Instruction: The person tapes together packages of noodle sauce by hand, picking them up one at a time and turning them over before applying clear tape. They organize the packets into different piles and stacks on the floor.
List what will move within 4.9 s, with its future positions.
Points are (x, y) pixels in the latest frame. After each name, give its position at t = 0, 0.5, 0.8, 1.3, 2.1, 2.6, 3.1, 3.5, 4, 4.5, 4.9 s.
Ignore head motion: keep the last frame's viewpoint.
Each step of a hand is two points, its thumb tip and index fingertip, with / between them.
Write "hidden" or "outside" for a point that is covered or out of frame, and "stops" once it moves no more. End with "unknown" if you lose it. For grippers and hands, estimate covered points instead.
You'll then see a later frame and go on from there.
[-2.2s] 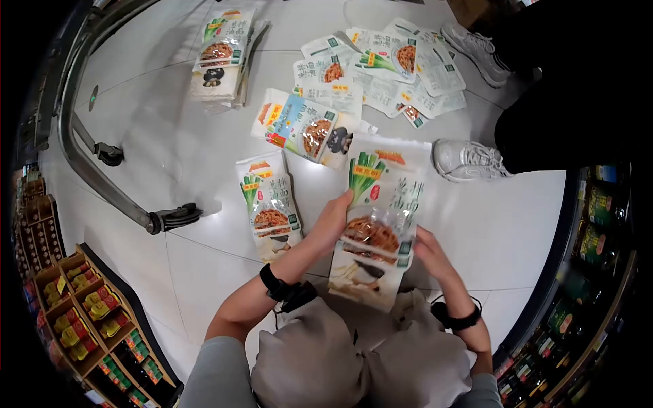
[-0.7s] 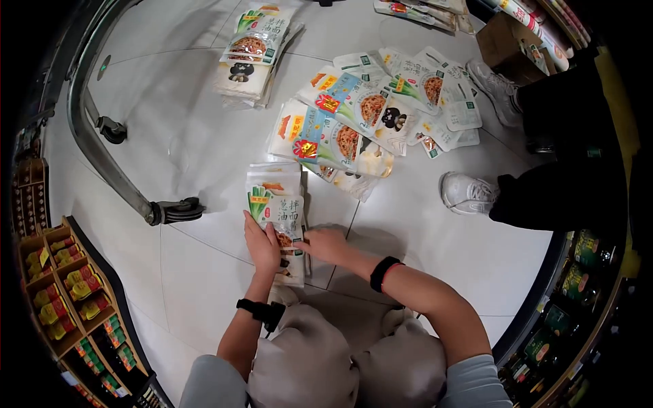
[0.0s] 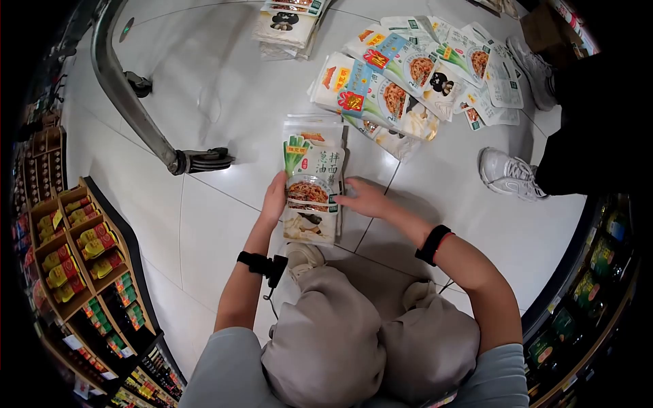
noodle package bundled with green sauce pouch: (312, 182) (313, 182) (313, 181) (315, 177) (314, 180) (361, 189) (370, 186) (372, 184) stops
roll of clear tape: hidden hidden hidden hidden hidden (388, 207) (403, 204) stops
left hand: (279, 170)/(283, 168) (287, 181)/(290, 175) (279, 181)/(283, 176) (305, 188)/(296, 164) (297, 188)/(290, 182) (358, 223)/(365, 203) (339, 185)/(331, 184) (344, 194)/(342, 193) (385, 181)/(386, 177) (390, 181)/(391, 176) (381, 190)/(395, 183)
right hand: (336, 196)/(348, 180) (326, 188)/(341, 179) (325, 187)/(345, 177) (325, 185)/(339, 174) (332, 196)/(347, 180) (377, 213)/(381, 187) (389, 205)/(394, 187) (390, 204)/(396, 188) stops

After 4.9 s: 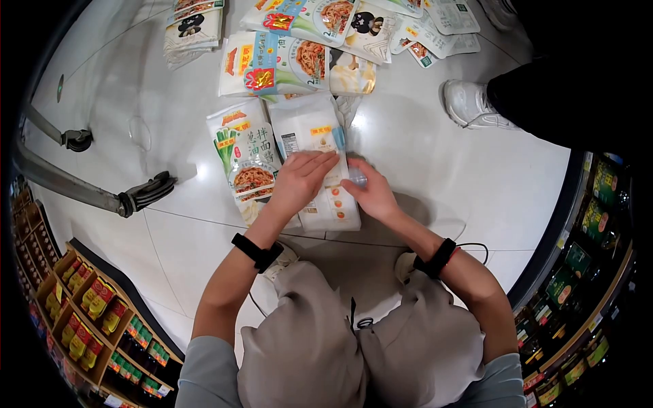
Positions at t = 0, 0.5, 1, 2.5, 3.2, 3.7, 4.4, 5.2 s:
noodle package bundled with green sauce pouch: (316, 163) (317, 162) (320, 163) (320, 162) (259, 172) (256, 170) (391, 206) (468, 224)
noodle package bundled with green sauce pouch: (248, 163) (248, 163) (248, 163) (248, 163) (248, 163) (248, 163) (374, 181) (475, 185)
roll of clear tape: (357, 177) (356, 177) (356, 176) (351, 177) (281, 223) (303, 173) (395, 217) (469, 255)
left hand: (323, 168)/(336, 156) (322, 183)/(337, 154) (326, 165)/(337, 153) (320, 156)/(321, 148) (262, 198)/(248, 181) (234, 182)/(214, 167) (377, 230)/(361, 188) (430, 209)/(433, 194)
right hand: (344, 179)/(349, 158) (344, 179)/(350, 160) (344, 178)/(350, 157) (342, 181)/(345, 161) (284, 228)/(271, 203) (271, 188)/(292, 168) (400, 241)/(401, 220) (477, 234)/(468, 238)

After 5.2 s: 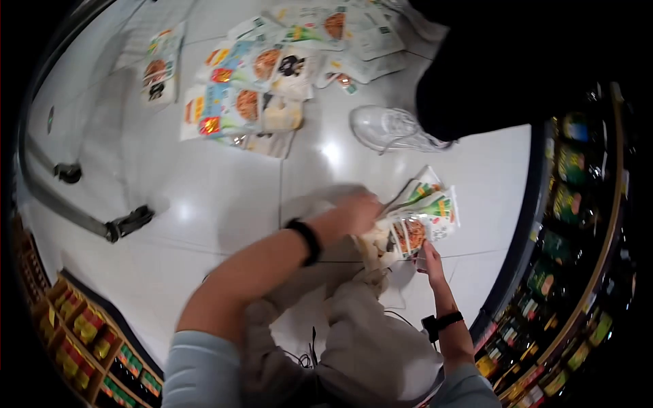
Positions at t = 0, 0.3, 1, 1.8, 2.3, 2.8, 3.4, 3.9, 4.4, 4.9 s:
roll of clear tape: (421, 261) (443, 266) (330, 179) (264, 163) (267, 167) (273, 165) (274, 166) (275, 167) (280, 167) (282, 168)
blue and white noodle package with panda on yellow: (241, 110) (241, 114) (233, 130) (227, 140) (231, 137) (229, 141) (227, 140) (226, 142) (222, 141) (219, 138)
left hand: (367, 221)/(370, 208) (272, 132)/(288, 102) (231, 177)/(239, 160) (184, 132)/(188, 124) (165, 107)/(165, 96) (160, 74)/(160, 63) (159, 62)/(159, 59) (173, 69)/(172, 61) (167, 87)/(172, 68) (172, 69)/(178, 60)
right hand: (426, 240)/(419, 245) (426, 262)/(435, 254) (317, 187)/(325, 166) (242, 168)/(255, 160) (249, 171)/(261, 158) (249, 173)/(261, 159) stops

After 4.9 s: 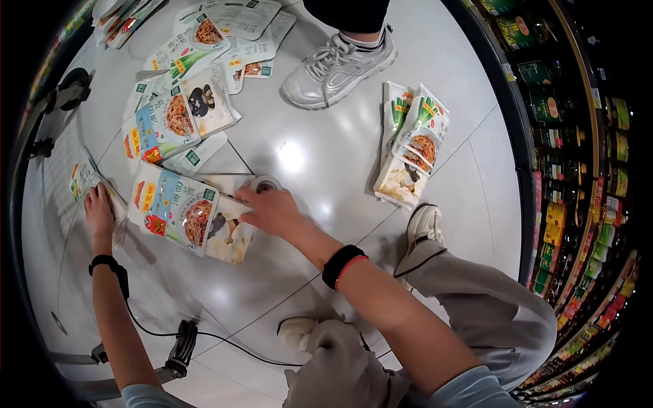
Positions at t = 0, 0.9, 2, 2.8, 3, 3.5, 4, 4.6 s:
noodle package bundled with green sauce pouch: (414, 151) (413, 158) (424, 166) (424, 166) (424, 166) (424, 166) (424, 166) (417, 162)
roll of clear tape: (264, 188) (445, 160) (234, 184) (274, 228) (334, 235) (377, 235) (391, 229) (445, 160)
blue and white noodle package with panda on yellow: (190, 212) (185, 216) (190, 224) (209, 231) (263, 239) (314, 219) (320, 217) (320, 217)
blue and white noodle package with dark mascot: (225, 185) (225, 185) (225, 185) (225, 185) (225, 185) (225, 185) (191, 207) (189, 206)
left hand: (105, 193)/(102, 181) (194, 236)/(185, 219) (173, 239)/(170, 238) (205, 256)/(191, 246) (239, 255)/(231, 252) (308, 252)/(294, 237) (201, 218)/(182, 211) (184, 223)/(183, 220)
right hand: (245, 216)/(244, 196) (432, 182)/(424, 159) (236, 203)/(233, 185) (264, 253)/(264, 234) (318, 258)/(318, 241) (358, 250)/(358, 241) (389, 239)/(377, 230) (422, 189)/(426, 157)

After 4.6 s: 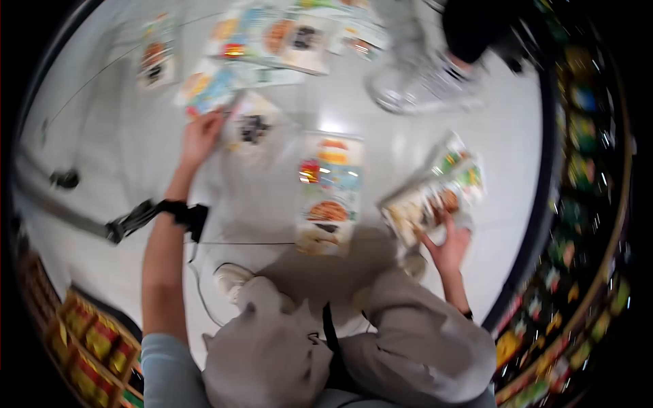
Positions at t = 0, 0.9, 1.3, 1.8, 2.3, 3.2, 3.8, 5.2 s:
noodle package bundled with green sauce pouch: (437, 204) (443, 202) (443, 201) (441, 201) (449, 194) stops
roll of clear tape: (458, 222) (466, 208) (464, 208) (475, 213) (438, 212) (389, 178) (380, 185) (364, 186)
blue and white noodle package with dark mascot: (231, 110) (243, 113) (237, 116) (237, 116) (237, 116) (227, 105) (246, 111) (246, 111)
blue and white noodle package with dark mascot: (269, 39) (269, 39) (269, 39) (269, 39) (269, 39) (269, 39) (251, 28) (227, 137)
green and white scallion sauce pouch: (267, 75) (267, 75) (267, 75) (267, 75) (267, 75) (267, 75) (267, 75) (324, 158)
left hand: (219, 118)/(219, 116) (258, 137)/(264, 116) (327, 230)/(356, 208) (328, 219)/(350, 190) (313, 209)/(321, 193) (245, 119)/(235, 128) (243, 43)/(258, 23) (304, 182)/(308, 175)
right hand: (424, 233)/(445, 209) (447, 222)/(449, 216) (440, 223)/(448, 214) (440, 219)/(455, 211) (417, 224)/(423, 215) (374, 206)/(377, 197) (375, 203)/(375, 197) (360, 181)/(356, 171)

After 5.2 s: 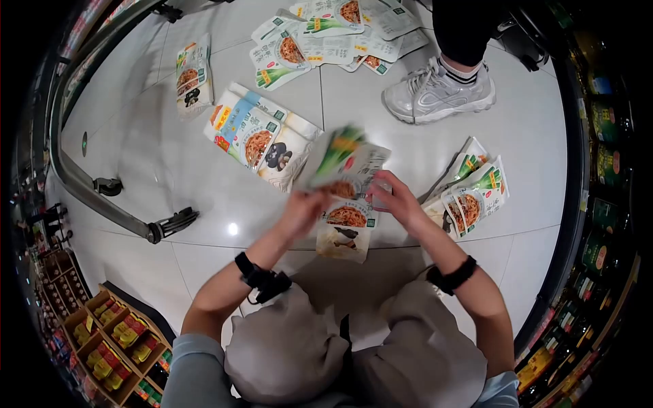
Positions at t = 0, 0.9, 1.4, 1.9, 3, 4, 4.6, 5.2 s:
roll of clear tape: (379, 192) (387, 217) (370, 231) (405, 224) (404, 195) (454, 287) (458, 302) (452, 303)
green and white scallion sauce pouch: (344, 168) (355, 191) stops
left hand: (322, 189)/(326, 182) (354, 207)/(354, 190) (345, 222)/(345, 222) (289, 190)/(287, 195) (272, 189)/(265, 190) (302, 167)/(304, 163) (404, 269)/(411, 258) (387, 248)/(389, 257)
right hand: (374, 187)/(372, 179) (383, 231)/(391, 171) (365, 247)/(362, 194) (393, 227)/(388, 216) (389, 194)/(398, 195) (453, 299)/(434, 285) (458, 317)/(435, 285) (455, 319)/(420, 275)

